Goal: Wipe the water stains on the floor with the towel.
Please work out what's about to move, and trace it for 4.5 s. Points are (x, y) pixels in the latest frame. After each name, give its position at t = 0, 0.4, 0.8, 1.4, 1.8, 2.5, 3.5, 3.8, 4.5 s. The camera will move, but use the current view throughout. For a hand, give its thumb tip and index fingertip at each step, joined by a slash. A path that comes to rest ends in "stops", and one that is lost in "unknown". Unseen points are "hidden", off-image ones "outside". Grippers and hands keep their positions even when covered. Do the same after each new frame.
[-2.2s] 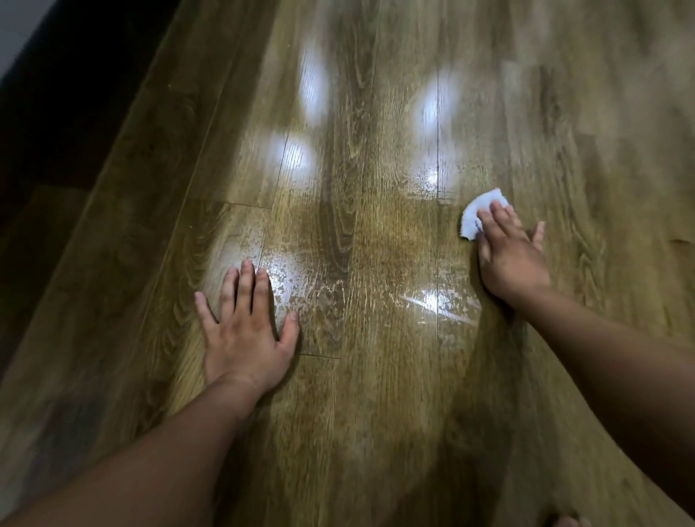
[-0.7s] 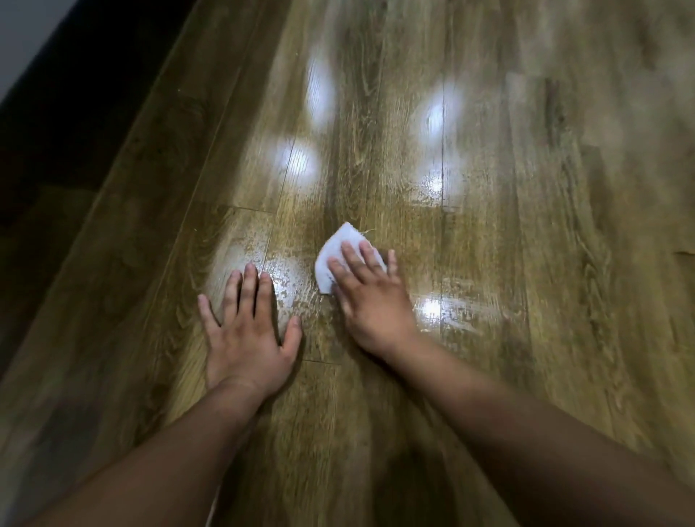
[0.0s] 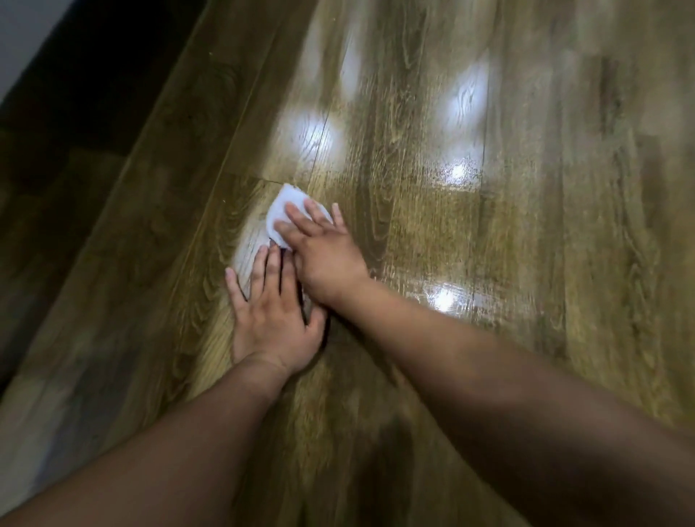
small white towel: (295, 216) (398, 230) (310, 201) (242, 179) (245, 166) (253, 212) (326, 197) (297, 305) (350, 321)
left hand: (316, 299)/(283, 253) (321, 289)/(285, 240) (304, 299)/(279, 263) (162, 323)/(145, 284) (161, 322)/(142, 279) (164, 322)/(144, 281) (166, 323)/(147, 284) (164, 322)/(144, 283) (309, 335)/(298, 297)
right hand: (293, 250)/(277, 219) (387, 261)/(384, 236) (319, 227)/(306, 203) (242, 193)/(241, 186) (246, 176)/(240, 164) (250, 237)/(249, 220) (323, 201)/(322, 186) (297, 322)/(291, 303) (364, 318)/(359, 300)

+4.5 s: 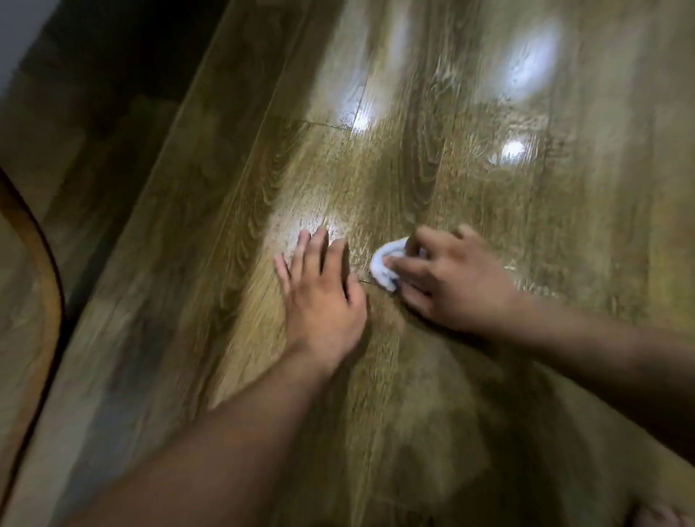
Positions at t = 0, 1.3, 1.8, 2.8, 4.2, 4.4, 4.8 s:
small white towel: (393, 264) (453, 248) (475, 148) (610, 164) (574, 234) (582, 158) (592, 295)
left hand: (350, 275)/(340, 239) (355, 279)/(338, 240) (355, 278)/(339, 240) (359, 278)/(342, 241) (518, 341)/(510, 307) stops
right hand: (408, 259)/(403, 244) (453, 262)/(449, 240) (475, 154)/(474, 138) (610, 146)/(593, 140) (584, 229)/(568, 205) (584, 179)/(576, 154) (608, 280)/(589, 253)

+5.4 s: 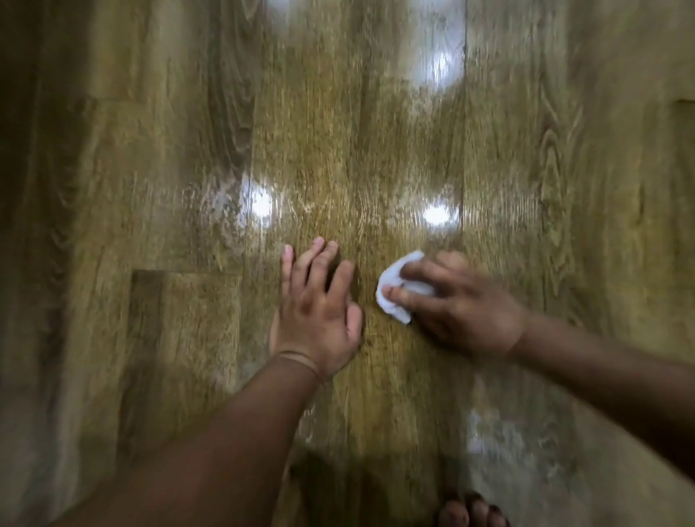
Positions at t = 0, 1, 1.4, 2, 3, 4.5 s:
small white towel: (403, 287) (511, 110) (511, 288) (473, 387) (543, 135) (516, 321)
left hand: (348, 297)/(344, 263) (346, 296)/(342, 263) (348, 296)/(343, 263) (346, 298)/(340, 263) (363, 297)/(348, 259) (368, 452)/(405, 316)
right hand: (412, 285)/(397, 267) (532, 126)/(508, 103) (510, 294)/(483, 274) (461, 403)/(443, 375) (549, 158)/(527, 129) (515, 330)/(501, 314)

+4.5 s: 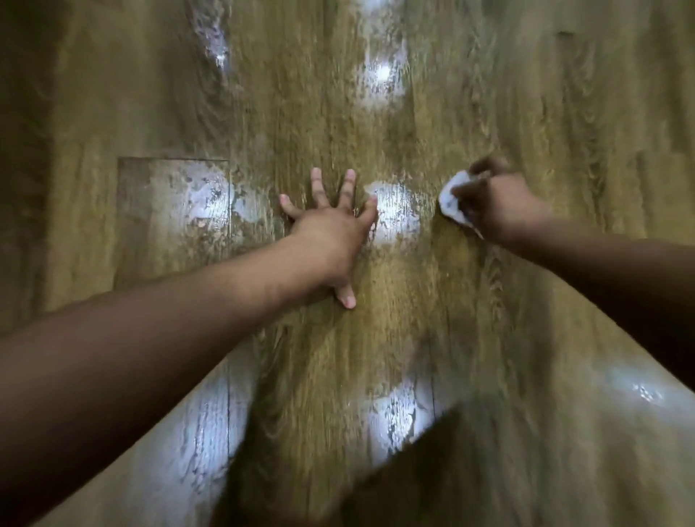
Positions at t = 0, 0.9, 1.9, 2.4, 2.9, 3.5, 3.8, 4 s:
small white towel: (462, 198) (358, 249) (310, 185) (254, 282) (201, 322) (227, 196) (244, 318) (178, 187)
left hand: (351, 304)/(374, 190) (327, 391)/(307, 298) (273, 463)/(272, 357) (246, 440)/(273, 353) (249, 369)/(224, 330) (219, 211)/(220, 187) (247, 362)/(254, 321) (177, 212)/(185, 173)
right hand: (462, 204)/(450, 197) (367, 286)/(349, 269) (295, 195)/(285, 173) (280, 288)/(234, 264) (239, 314)/(235, 290) (312, 305)/(301, 265) stops

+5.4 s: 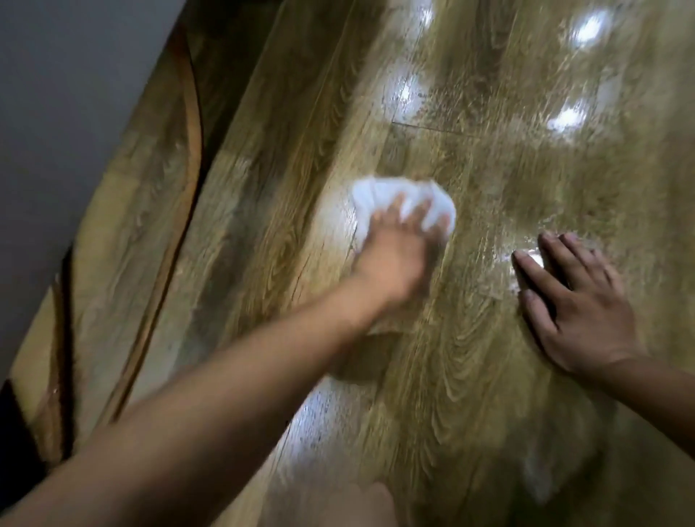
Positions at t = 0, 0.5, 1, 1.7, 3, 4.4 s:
small white towel: (402, 209) (307, 155) (318, 139) (341, 130) (298, 347) (399, 329)
left hand: (420, 264)/(435, 211) (358, 167)/(333, 139) (364, 134)/(342, 109) (386, 131)/(373, 105) (294, 440)/(255, 373) (353, 393)/(358, 349)
right hand: (530, 291)/(524, 251) (530, 289)/(522, 252) (529, 292)/(522, 254) (528, 290)/(521, 254) (303, 405)/(276, 370) (404, 365)/(376, 333)

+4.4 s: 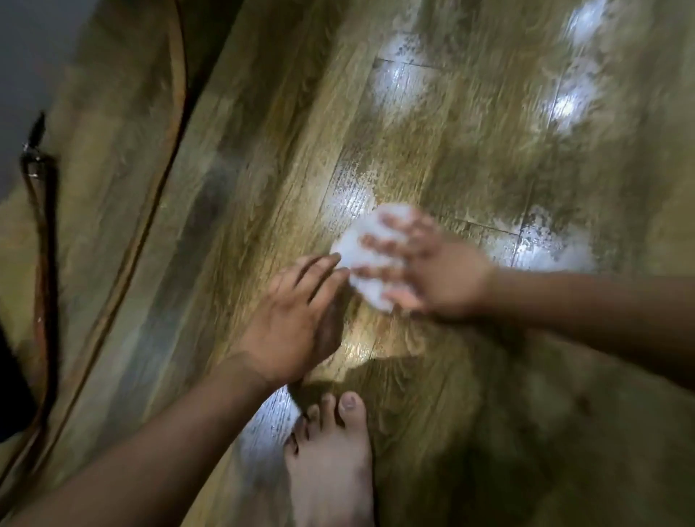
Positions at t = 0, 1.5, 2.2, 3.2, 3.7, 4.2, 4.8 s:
small white towel: (378, 254) (562, 140) (642, 133) (667, 280) outside outside (687, 371)
left hand: (331, 307)/(338, 271) (446, 332)/(455, 261) (550, 239)/(563, 184) (565, 235)/(570, 181) (565, 238)/(567, 187) (615, 241)/(624, 193) (643, 285)/(667, 229)
right hand: (382, 288)/(356, 259) (534, 169)/(536, 135) (601, 152)/(615, 115) (620, 309)/(636, 276) (687, 189)/outside (685, 170)/outside (656, 400)/(654, 352)

